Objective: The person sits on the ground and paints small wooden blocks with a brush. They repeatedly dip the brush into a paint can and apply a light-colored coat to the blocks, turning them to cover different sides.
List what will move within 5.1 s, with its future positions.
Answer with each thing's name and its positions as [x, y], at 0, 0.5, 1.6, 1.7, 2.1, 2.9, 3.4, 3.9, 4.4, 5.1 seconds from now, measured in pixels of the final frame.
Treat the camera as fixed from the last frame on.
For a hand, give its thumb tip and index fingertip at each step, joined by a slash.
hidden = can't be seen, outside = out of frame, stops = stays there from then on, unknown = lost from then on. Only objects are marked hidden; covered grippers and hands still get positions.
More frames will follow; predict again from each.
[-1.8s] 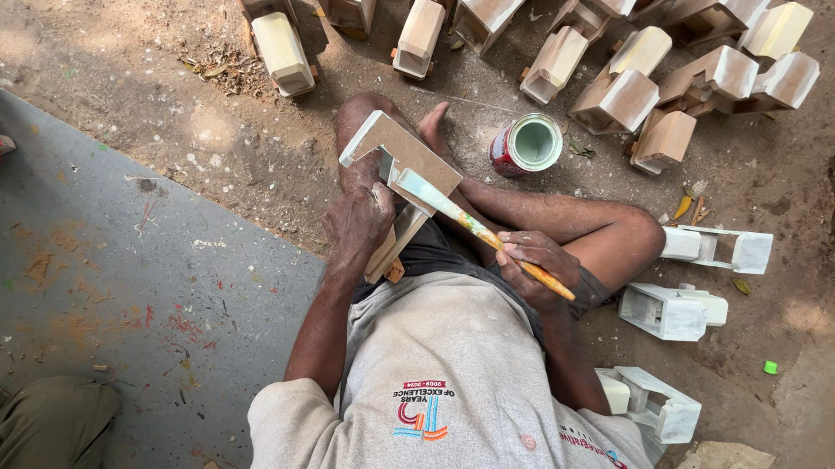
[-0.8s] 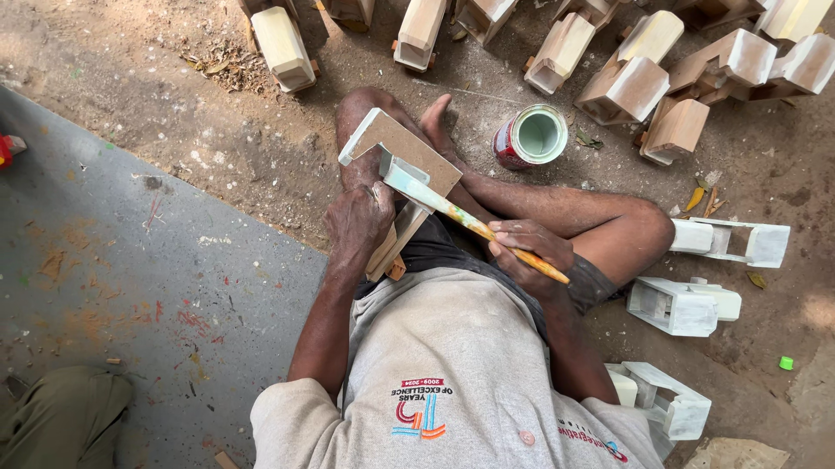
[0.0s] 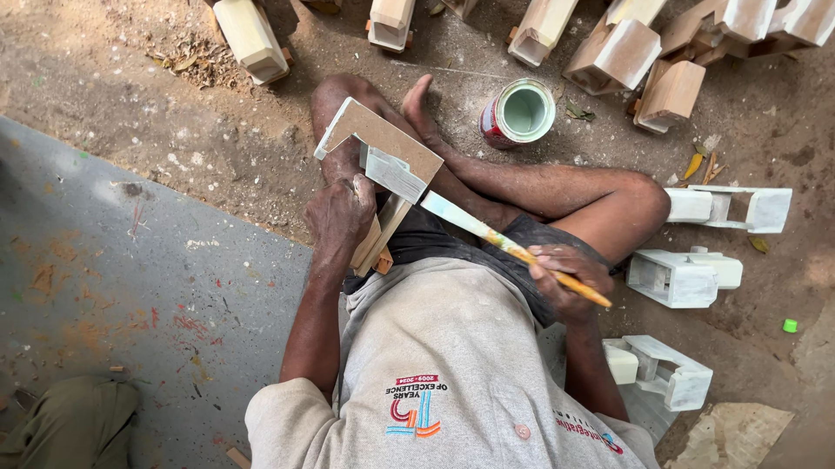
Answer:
long paintbrush with orange handle: [509, 246] [507, 213] [532, 200] [527, 192] [518, 186] [519, 221] [520, 226] [520, 238] [506, 234] [477, 225]
right hand: [537, 260]/[543, 258] [555, 208]/[553, 213] [575, 189]/[575, 196] [564, 183]/[563, 190] [561, 175]/[557, 182] [539, 242]/[546, 235] [544, 245]/[551, 239] [541, 256]/[550, 252] [530, 255]/[537, 252] [498, 244]/[505, 237]

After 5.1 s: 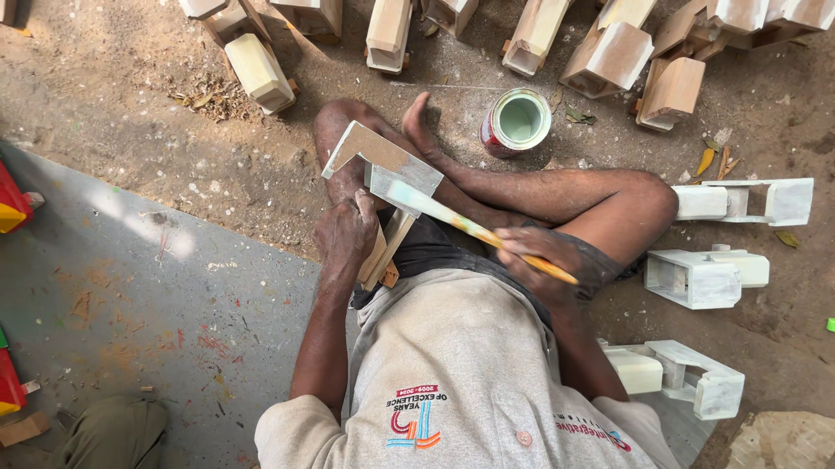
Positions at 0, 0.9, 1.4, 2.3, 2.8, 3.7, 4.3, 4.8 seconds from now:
long paintbrush with orange handle: [483, 234] [562, 124] [553, 112] [594, 143] [607, 172] [482, 219] [480, 214] [488, 217]
wooden toy truck being painted: [384, 195] [372, 211] [375, 209] [378, 207] [376, 207] [395, 200] stops
left hand: [365, 194]/[356, 219] [349, 207]/[350, 218] [352, 207]/[352, 218] [357, 202]/[354, 212] [359, 203]/[352, 210] [377, 202]/[367, 209] stops
right hand: [505, 252]/[510, 244] [555, 105]/[559, 110] [526, 84]/[537, 90] [607, 137]/[607, 133] [611, 183]/[622, 171] [498, 237]/[509, 235] [499, 237]/[512, 233] [515, 238]/[522, 227]

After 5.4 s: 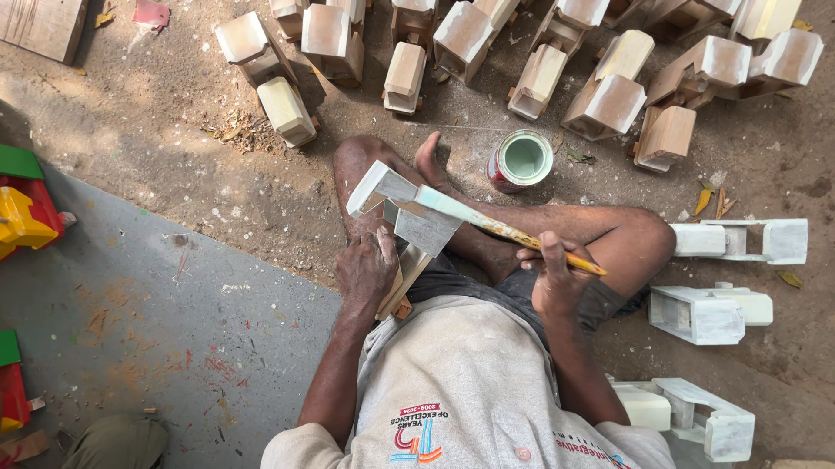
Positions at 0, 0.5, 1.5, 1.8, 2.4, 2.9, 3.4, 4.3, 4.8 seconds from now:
long paintbrush with orange handle: [509, 233] [514, 244] [484, 248] [522, 283] [540, 291] [529, 273] [514, 272] [588, 194] [544, 168]
right hand: [551, 232]/[547, 236] [550, 248]/[545, 248] [505, 271]/[512, 262] [531, 300]/[537, 300] [553, 312]/[558, 309] [542, 294]/[550, 285] [522, 288]/[525, 277] [596, 197]/[605, 193] [520, 144]/[533, 153]

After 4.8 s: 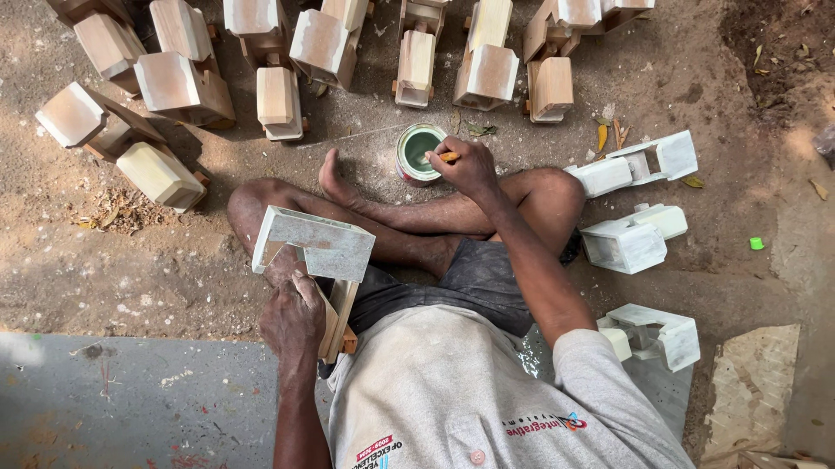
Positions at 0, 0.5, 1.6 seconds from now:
long paintbrush with orange handle: [442, 158] [479, 154] [498, 204]
right hand: [410, 142]/[427, 146] [478, 129]/[482, 144] [517, 217]/[523, 206]

